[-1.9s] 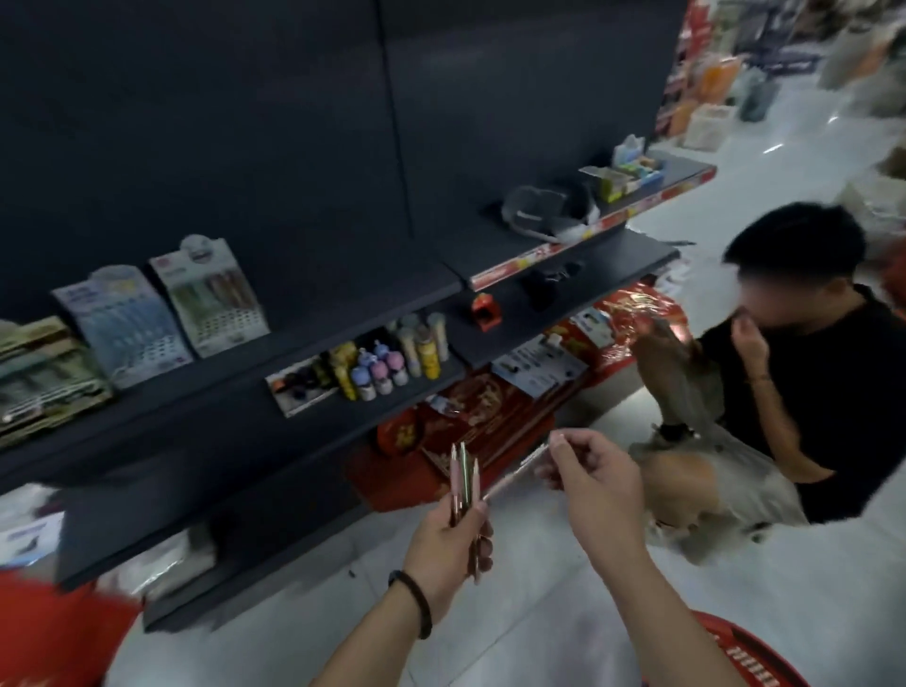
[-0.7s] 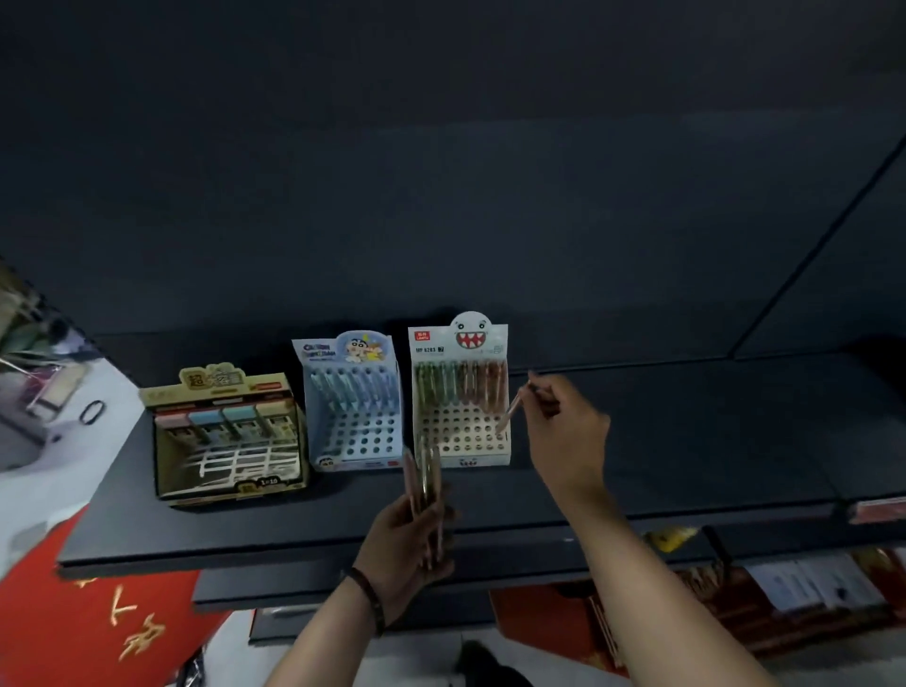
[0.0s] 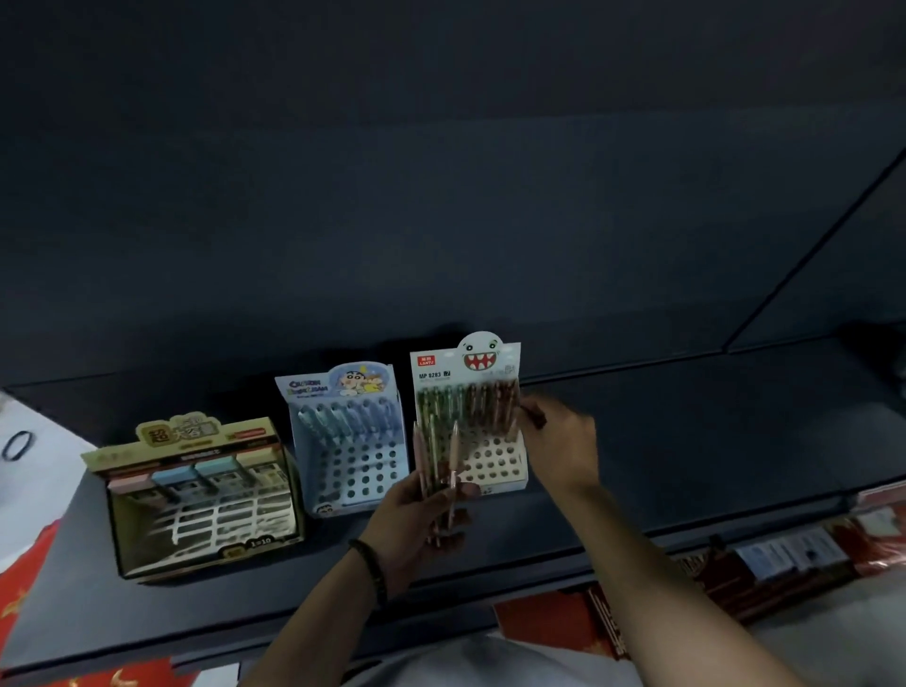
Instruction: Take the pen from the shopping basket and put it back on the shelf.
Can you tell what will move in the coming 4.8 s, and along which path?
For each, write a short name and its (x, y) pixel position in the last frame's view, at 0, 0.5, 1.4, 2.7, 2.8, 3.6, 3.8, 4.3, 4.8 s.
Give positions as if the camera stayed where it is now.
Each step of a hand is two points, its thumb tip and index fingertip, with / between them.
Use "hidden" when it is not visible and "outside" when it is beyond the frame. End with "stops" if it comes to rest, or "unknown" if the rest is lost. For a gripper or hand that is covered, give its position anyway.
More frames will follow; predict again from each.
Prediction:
pink pen: (454, 460) (475, 443) (491, 441) (500, 423) (498, 424) hidden hidden hidden hidden
green pen: (435, 453) (452, 441) (428, 423) (423, 442) (425, 439) (455, 425) (470, 414) (451, 411) (439, 414)
pink pen: (420, 462) (440, 442) (404, 429) (400, 449) (398, 449) (414, 444) (394, 452) (378, 446) (365, 446)
left hand: (456, 495)/(465, 486) (470, 474)/(481, 460) (451, 449)/(459, 449) (430, 467)/(434, 473) (429, 465)/(436, 471) (433, 459)/(442, 460) (403, 459)/(423, 461) (395, 471)/(406, 468) (394, 466)/(397, 463)
right hand: (524, 412)/(518, 419) (479, 444)/(476, 454) (525, 431)/(527, 431) (512, 416)/(507, 414) (510, 420)/(502, 421) (456, 418)/(452, 421) (487, 401)/(491, 373) (455, 401)/(454, 391) (444, 405)/(444, 400)

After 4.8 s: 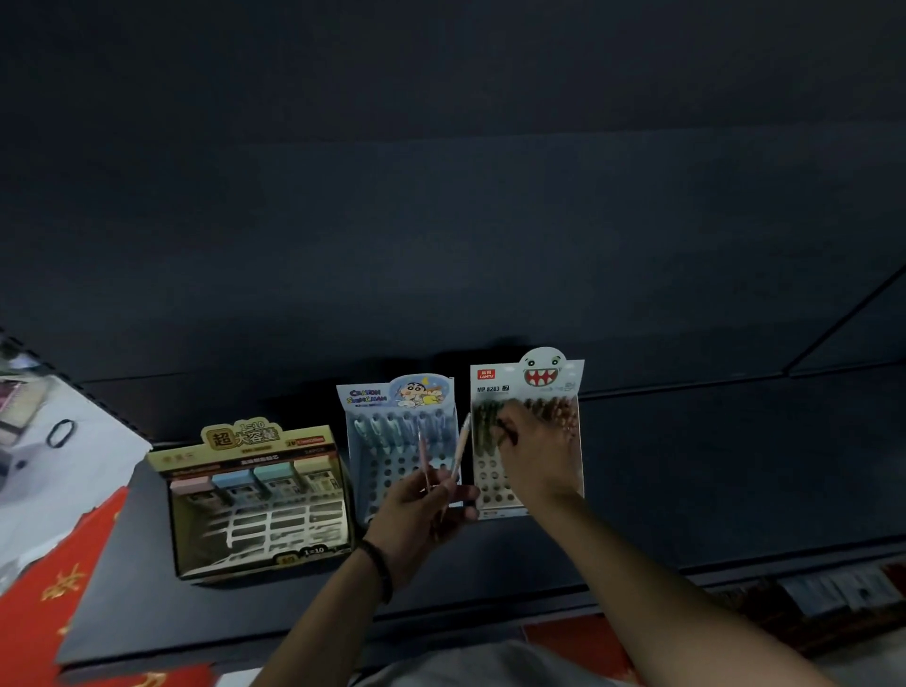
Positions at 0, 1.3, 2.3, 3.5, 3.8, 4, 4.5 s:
pink pen: (460, 448) (551, 463) (565, 447) hidden hidden hidden hidden
pink pen: (423, 463) (489, 444) (497, 451) (544, 430) (546, 417) (537, 421) (529, 422)
left hand: (454, 485)/(456, 482) (519, 469)/(527, 463) (501, 476)/(511, 484) (508, 478)/(503, 451) (531, 544)/(526, 487) (533, 556)/(525, 492) (536, 563)/(527, 496)
right hand: (502, 424)/(502, 418) (588, 455)/(588, 448) (576, 447)/(571, 439) (574, 408)/(584, 395) (555, 395)/(558, 383) (539, 410)/(548, 396) (535, 424)/(545, 421)

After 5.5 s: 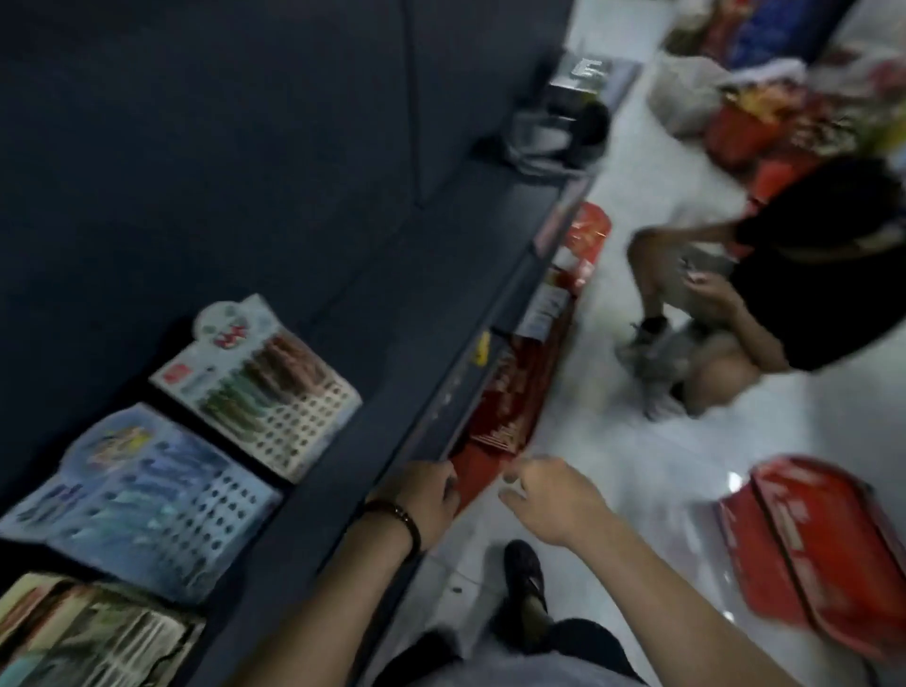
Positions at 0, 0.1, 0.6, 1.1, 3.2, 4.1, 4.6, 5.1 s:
left hand: (457, 489)/(454, 490) (507, 544)/(503, 541) outside outside (799, 591)/(786, 590) outside outside outside
right hand: (501, 488)/(507, 484) (557, 562)/(563, 551) outside outside (829, 628)/(823, 627) outside outside outside

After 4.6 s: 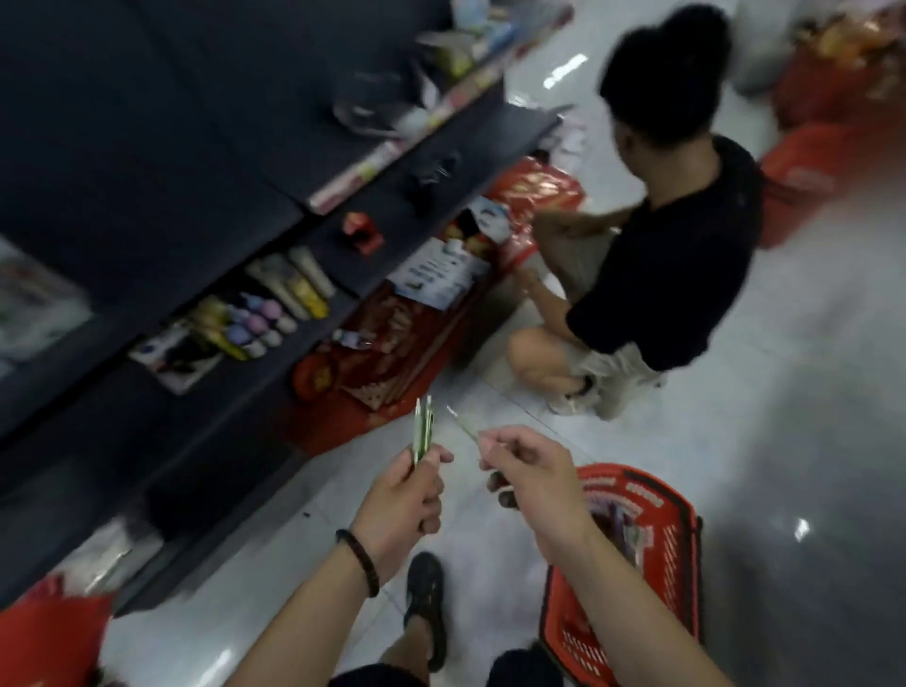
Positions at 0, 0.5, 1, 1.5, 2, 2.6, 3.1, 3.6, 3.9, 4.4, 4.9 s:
green pen: (467, 428) (93, 452) outside outside outside outside hidden hidden hidden hidden hidden
green pen: (428, 428) outside outside outside outside outside outside outside outside outside hidden
green pen: (418, 431) outside outside outside outside outside outside outside outside outside outside
left hand: (433, 454)/(448, 464) (37, 485)/(65, 479) outside outside outside outside outside outside outside outside outside
right hand: (485, 442)/(481, 446) (128, 433)/(133, 425) outside outside outside outside outside outside outside outside outside

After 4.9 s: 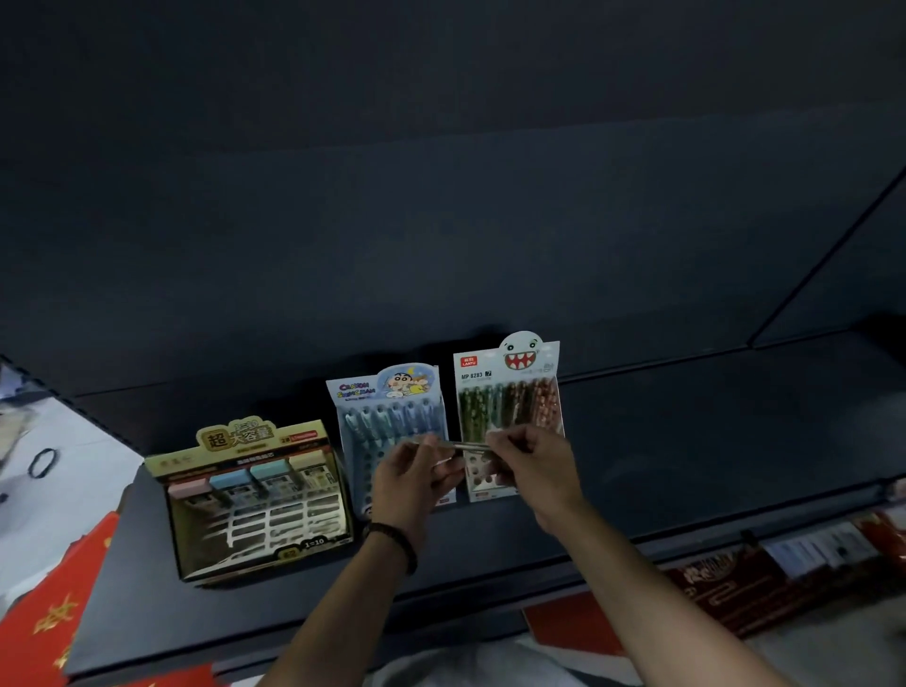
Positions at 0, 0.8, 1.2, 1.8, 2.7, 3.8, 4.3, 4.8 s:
green pen: (464, 446) (492, 434) (482, 433) hidden hidden hidden hidden hidden
left hand: (435, 440)/(446, 450) (485, 520)/(462, 463) (494, 527)/(462, 462) (500, 522)/(492, 526) outside outside outside outside
right hand: (493, 437)/(493, 445) (498, 412)/(506, 409) (484, 429)/(495, 434) (522, 475)/(520, 481) outside outside outside outside

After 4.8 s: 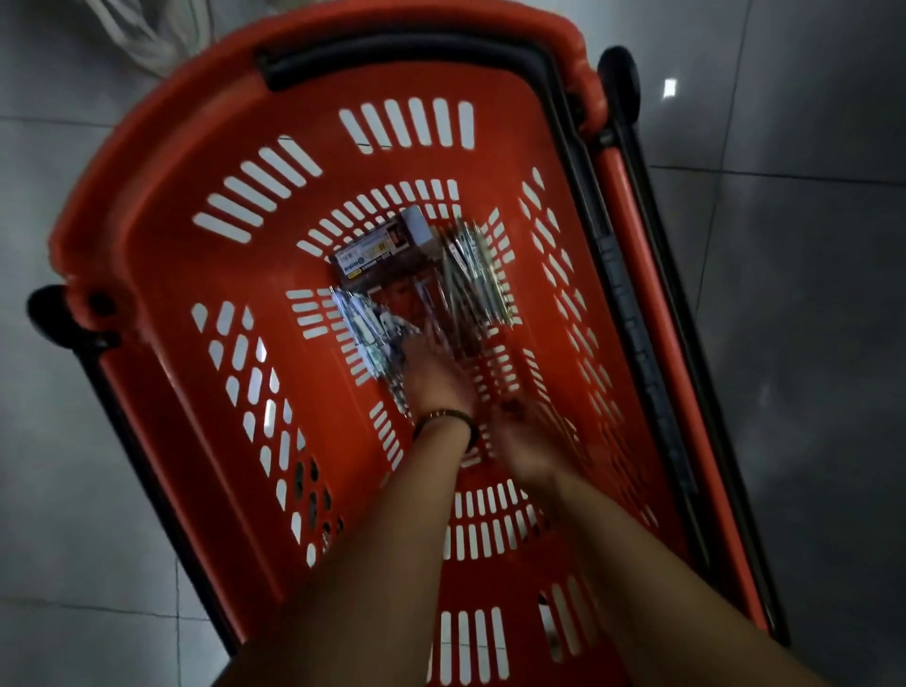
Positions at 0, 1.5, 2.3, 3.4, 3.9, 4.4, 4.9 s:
left hand: (431, 351)/(418, 354) (456, 382)/(477, 361) unknown
right hand: (499, 408)/(485, 411) (529, 413)/(514, 413) unknown

